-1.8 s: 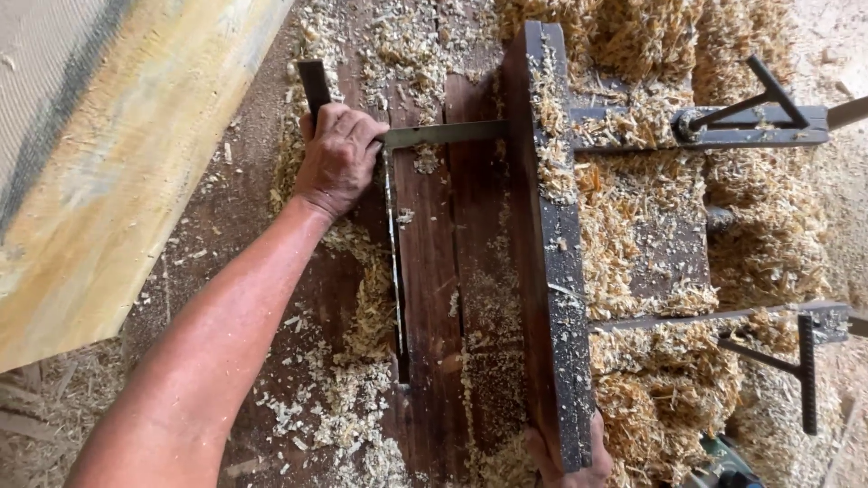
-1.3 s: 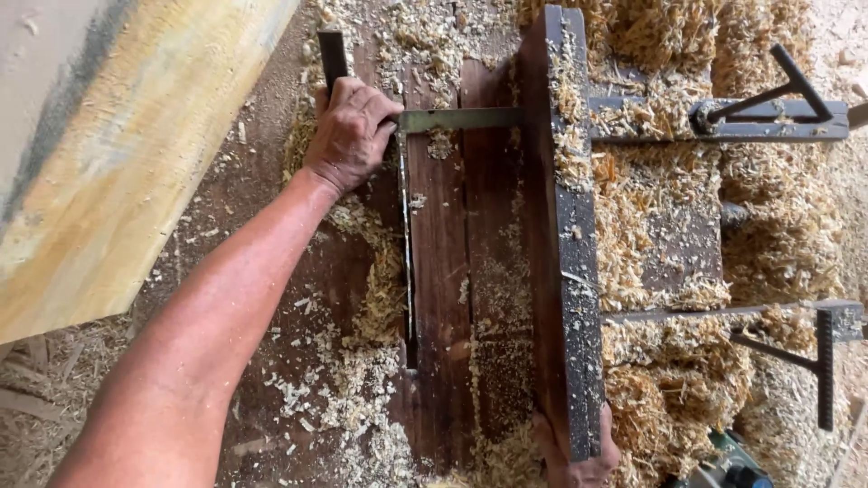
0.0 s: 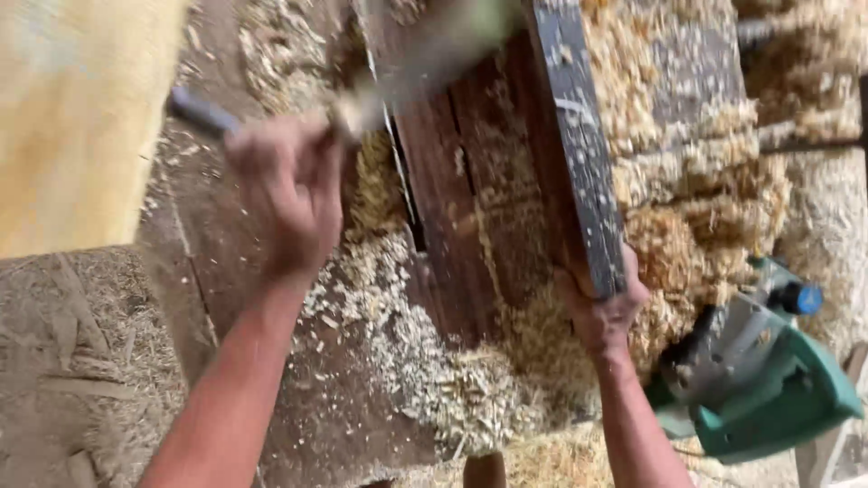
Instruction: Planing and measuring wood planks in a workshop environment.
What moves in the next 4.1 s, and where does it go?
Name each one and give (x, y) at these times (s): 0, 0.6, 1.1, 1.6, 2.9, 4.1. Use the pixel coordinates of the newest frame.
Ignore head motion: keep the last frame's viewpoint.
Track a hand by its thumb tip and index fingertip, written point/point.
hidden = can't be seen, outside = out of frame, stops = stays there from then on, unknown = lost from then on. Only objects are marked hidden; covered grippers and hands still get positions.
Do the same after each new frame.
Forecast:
metal try square with black handle: (366, 106) (428, 220) (384, 207) (410, 211) (422, 214) (387, 317)
dark wooden saw fence: (570, 129) (594, 232) (607, 224) (613, 221) (611, 215) (585, 58)
left hand: (342, 140)/(329, 133) (408, 227)/(409, 214) (379, 196)/(365, 179) (393, 212)/(393, 206) (402, 215)/(410, 207) (687, 63)/(601, 1)
right hand: (560, 274)/(598, 241) (564, 277)/(596, 249) (588, 281)/(597, 265) (588, 288)/(643, 265) (584, 285)/(641, 259) (589, 294)/(634, 240)

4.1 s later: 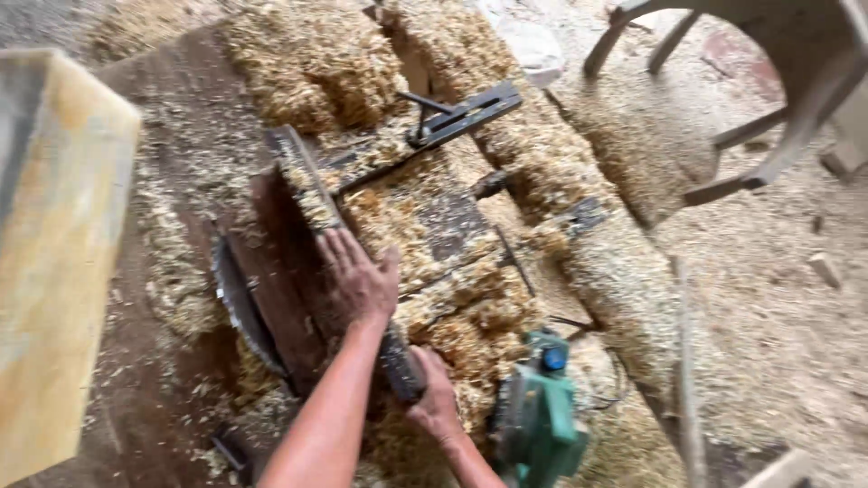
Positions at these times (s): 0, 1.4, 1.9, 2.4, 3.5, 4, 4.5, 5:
dark wooden saw fence: (339, 258) (343, 237) (345, 235) (344, 242) (331, 231) (323, 211) (330, 209) (327, 205)
black T-handle clamp screw: (513, 260) (511, 244) (515, 250) (498, 242) (522, 254) stops
left hand: (396, 245)/(339, 226) (397, 237)/(342, 214) (397, 240)/(343, 215) (395, 241)/(339, 214) (389, 248)/(335, 216) (388, 250)/(335, 226) (367, 241)/(350, 224) (362, 239)/(350, 227)
right hand: (402, 394)/(419, 348) (495, 248)/(515, 244) (523, 259)/(518, 218) (493, 246)/(512, 244) (493, 111)/(494, 85) (431, 115)/(426, 103) (446, 82)/(425, 70) (406, 105)/(429, 88)

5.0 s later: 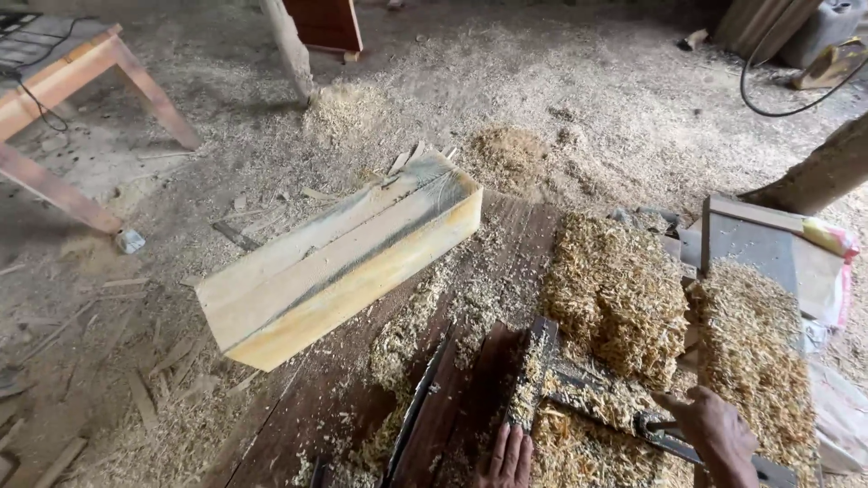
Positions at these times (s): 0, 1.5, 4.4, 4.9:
dark wooden saw fence: (526, 400) (511, 450) (507, 469) (507, 469)
left hand: (524, 450)/(527, 434) outside/(522, 467) outside unknown
right hand: (657, 399)/(689, 402) outside outside outside

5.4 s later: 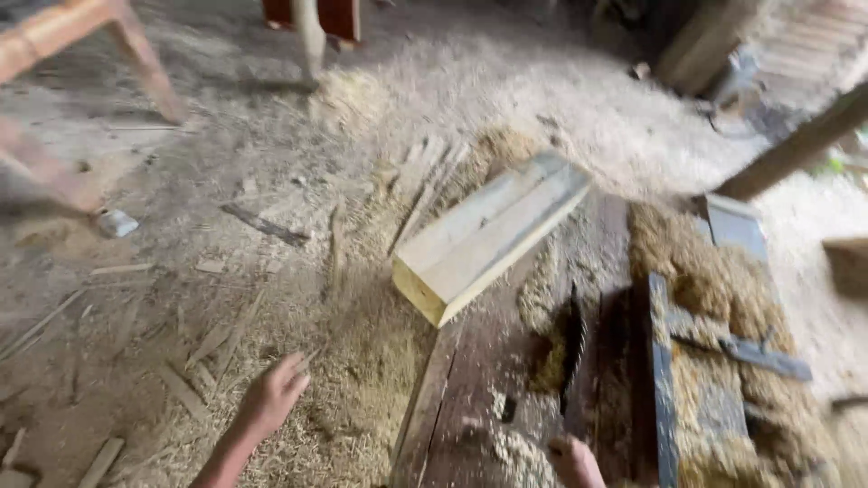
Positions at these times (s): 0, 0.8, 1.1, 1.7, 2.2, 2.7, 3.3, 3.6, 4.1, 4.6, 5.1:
thick pale wood block: (491, 235) (499, 229) (503, 240) (483, 305) (480, 313) (476, 340) (462, 482) outside (465, 481) outside outside
left hand: (305, 380)/(297, 361) (449, 242)/(425, 238) (465, 273)/(420, 256) (473, 388)/(423, 370) (451, 369)/(434, 335) (434, 406)/(423, 369) outside outside outside outside outside

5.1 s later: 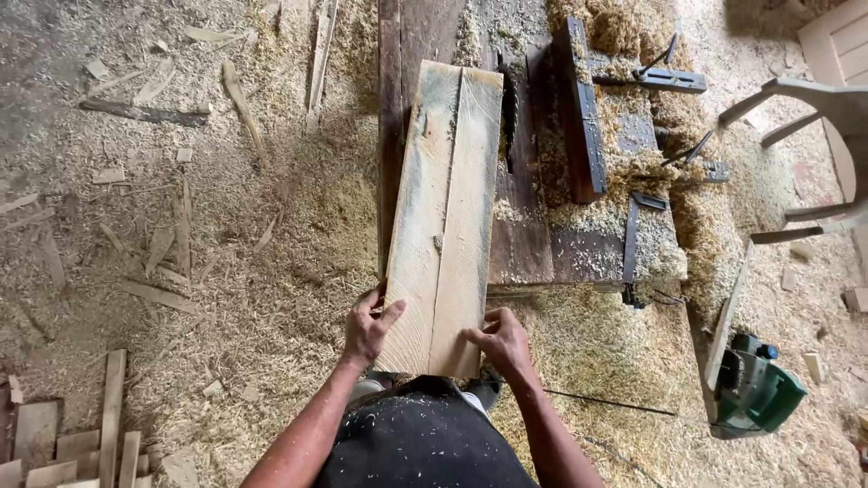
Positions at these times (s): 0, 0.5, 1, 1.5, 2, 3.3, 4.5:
thick pale wood block: (443, 221) (445, 219) (442, 239) (441, 227) (415, 240) (423, 221) (437, 250)
left hand: (397, 301)/(385, 278) (401, 305)/(389, 281) (408, 298)/(386, 282) (420, 328)/(406, 313) (397, 327)/(404, 318) (399, 246)/(376, 240) (418, 250)/(407, 254)
right hand: (465, 327)/(486, 317) (482, 311)/(491, 322) (467, 305)/(455, 300) (521, 300)/(525, 327) (497, 320)/(496, 317) (482, 214)/(478, 191) (488, 323)/(460, 337)

